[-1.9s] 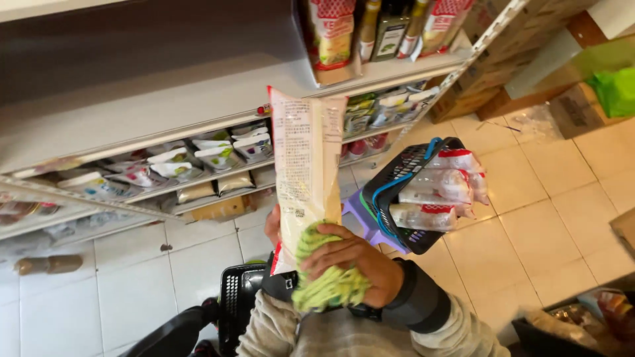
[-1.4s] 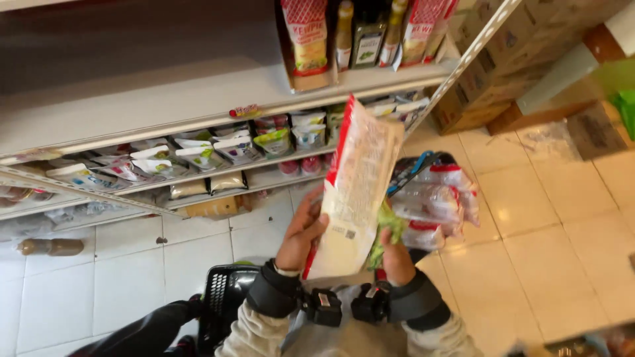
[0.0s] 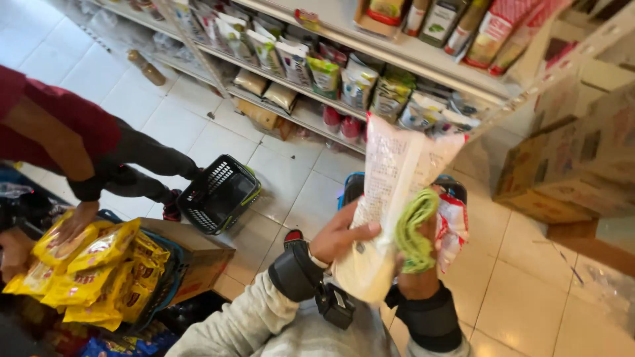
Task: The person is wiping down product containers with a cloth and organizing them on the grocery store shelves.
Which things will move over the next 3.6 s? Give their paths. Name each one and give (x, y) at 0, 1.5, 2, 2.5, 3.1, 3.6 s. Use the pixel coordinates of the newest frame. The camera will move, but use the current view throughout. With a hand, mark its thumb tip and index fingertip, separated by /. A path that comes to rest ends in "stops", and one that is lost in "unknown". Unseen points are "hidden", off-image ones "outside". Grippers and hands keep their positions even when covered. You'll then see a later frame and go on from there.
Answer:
green striped cloth: (417, 230) (350, 182) (422, 221) (455, 245) (364, 186) (255, 152)
red and white mayonnaise pouch: (392, 206) (296, 113) (342, 172) (383, 221) (316, 137) (216, 56)
left hand: (374, 222)/(384, 192) (245, 87)/(262, 66) (272, 102)/(282, 100) (300, 153)/(296, 154) (284, 141)/(320, 153) (207, 57)/(245, 66)
right hand: (413, 236)/(424, 198) (347, 197)/(329, 172) (401, 241)/(399, 216) (439, 263)/(441, 240) (330, 184)/(359, 163) (249, 162)/(257, 151)

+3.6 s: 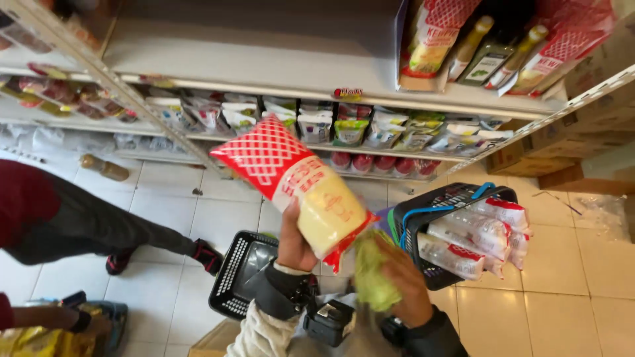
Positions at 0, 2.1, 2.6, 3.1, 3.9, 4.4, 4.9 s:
green striped cloth: (375, 273) (484, 236) (474, 249) (459, 263) (431, 294) (526, 335) (561, 340)
red and white mayonnaise pouch: (451, 258) (451, 258) (451, 258) (451, 258) (451, 258) (451, 258) (437, 235)
left hand: (293, 199)/(326, 185) outside outside unknown
right hand: (374, 287)/(379, 272) (476, 241)/(486, 234) (469, 258)/(475, 249) (456, 275)/(461, 265) (429, 295)/(432, 297) (538, 336)/(539, 330) (571, 343)/(568, 337)

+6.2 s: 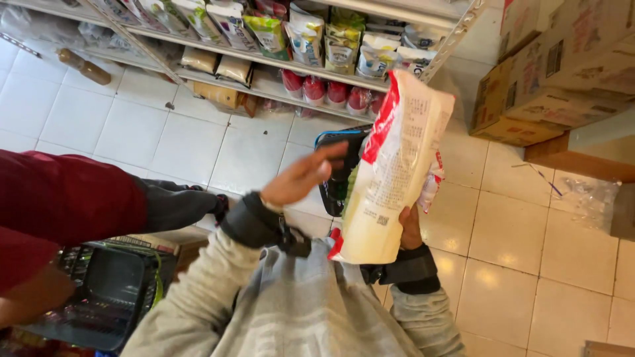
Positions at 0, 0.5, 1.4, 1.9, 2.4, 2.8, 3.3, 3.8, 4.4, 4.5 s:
green striped cloth: (351, 188) (411, 188) (244, 208) (214, 50) outside (272, 102) (381, 92) (473, 163) (418, 103) (387, 133)
red and white mayonnaise pouch: (392, 169) (319, 141) (285, 110) (282, 46) (262, 71) (329, 82) (328, 148) (307, 101) (373, 167) (370, 156)
left hand: (332, 165)/(348, 142) (272, 156)/(318, 159) (247, 114)/(293, 114) (242, 77)/(271, 70) (239, 52)/(273, 61) (260, 83)/(291, 87) (272, 126)/(302, 120) (261, 117)/(303, 100) (356, 165)/(381, 149) (353, 157)/(376, 141)
right hand: (394, 211)/(381, 182) (399, 195)/(405, 183) (261, 230)/(245, 208) (216, 86)/(204, 51) (260, 16)/(266, 0) (283, 127)/(283, 108) (372, 130)/(376, 92) (497, 194)/(458, 157) (413, 140)/(418, 99) (388, 169)/(391, 129)

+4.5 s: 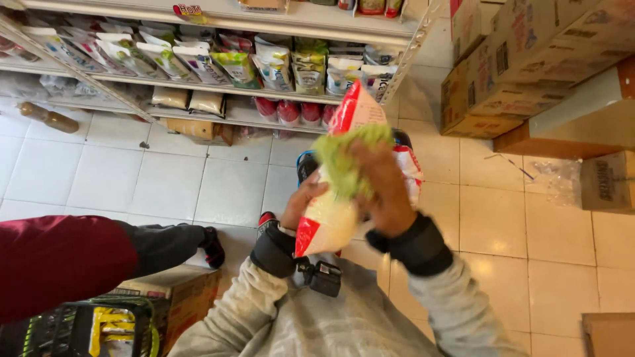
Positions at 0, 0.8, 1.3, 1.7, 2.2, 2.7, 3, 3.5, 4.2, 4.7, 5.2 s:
green striped cloth: (349, 161) (380, 127) (344, 128) (363, 222) (347, 167) (378, 106) (333, 219) (392, 138) (271, 38) (216, 9) (321, 39)
red and white mayonnaise pouch: (340, 178) (356, 170) (342, 182) (337, 139) (341, 178) (336, 164) (348, 165) (325, 185) (227, 114) (199, 57) outside
left hand: (325, 183)/(345, 161) (319, 174)/(344, 161) (317, 180)/(335, 163) (234, 150)/(300, 128) (315, 176)/(340, 165) (301, 179)/(332, 173) (304, 196)/(352, 181) (286, 226)/(336, 197) (164, 156)/(210, 116) (187, 79)/(187, 50) outside
right hand: (356, 196)/(352, 155) (365, 177)/(361, 143) (348, 162)/(344, 135) (369, 260)/(359, 227) (351, 199)/(343, 171) (390, 147)/(382, 106) (347, 240)/(337, 222) (400, 135)/(373, 128) (256, 45)/(265, 24) (207, 8)/outside (311, 26)/(335, 21)

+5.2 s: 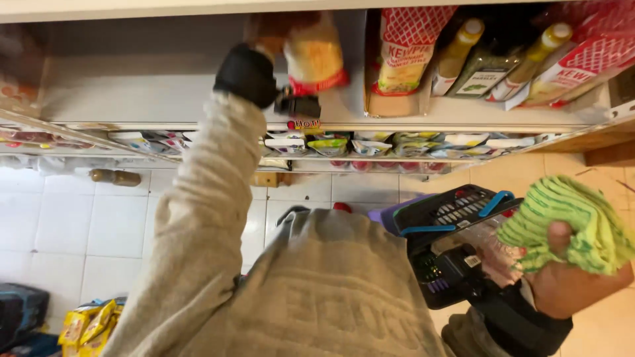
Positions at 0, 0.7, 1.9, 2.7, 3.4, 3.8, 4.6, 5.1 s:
green striped cloth: (566, 224) (562, 240) (395, 82) (289, 159) (371, 101) (382, 75) (425, 166) (455, 228)
red and white mayonnaise pouch: (315, 50) (328, 44) hidden hidden hidden (356, 29) hidden hidden
left hand: (312, 29)/(293, 16) (312, 60)/(297, 50) (234, 51)/(227, 42) outside (203, 6)/outside (215, 66)/(211, 59) (252, 68)/(249, 63) (348, 127)/(347, 116)
right hand: (555, 211)/(578, 191) (553, 261)/(574, 246) (401, 64)/(398, 58) (391, 26)/(399, 6) (381, 82)/(380, 75) (391, 68)/(389, 56) (382, 66)/(383, 59) (464, 235)/(461, 215)

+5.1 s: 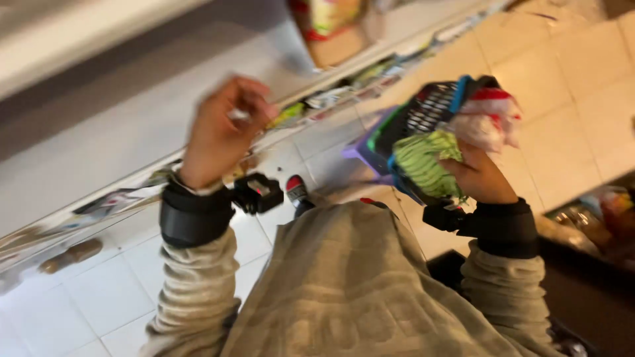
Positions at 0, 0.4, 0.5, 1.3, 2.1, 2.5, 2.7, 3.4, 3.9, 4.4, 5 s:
green striped cloth: (429, 164) (515, 195) (519, 196) (532, 174) (492, 137) (614, 148) outside outside outside (526, 242) (402, 246)
red and white mayonnaise pouch: (478, 129) (478, 129) (478, 129) (427, 145) (469, 139) (578, 160) outside (579, 184) (540, 191) (455, 192) (391, 215)
left hand: (275, 105)/(269, 93) (473, 168)/(461, 166) (468, 157)/(455, 162) (416, 142)/(424, 147) (428, 140)/(446, 151) (443, 164)/(441, 178) (475, 166)/(475, 150) (414, 226)/(465, 194) (449, 262)/(462, 210) (445, 241)/(438, 193) (355, 237)/(376, 200)
right hand: (441, 167)/(430, 147) (526, 190)/(521, 183) (525, 191)/(520, 184) (535, 177)/(534, 163) (484, 146)/(487, 132) (591, 163)/(592, 141) outside outside outside (536, 277)/(514, 245) (420, 283)/(388, 249)

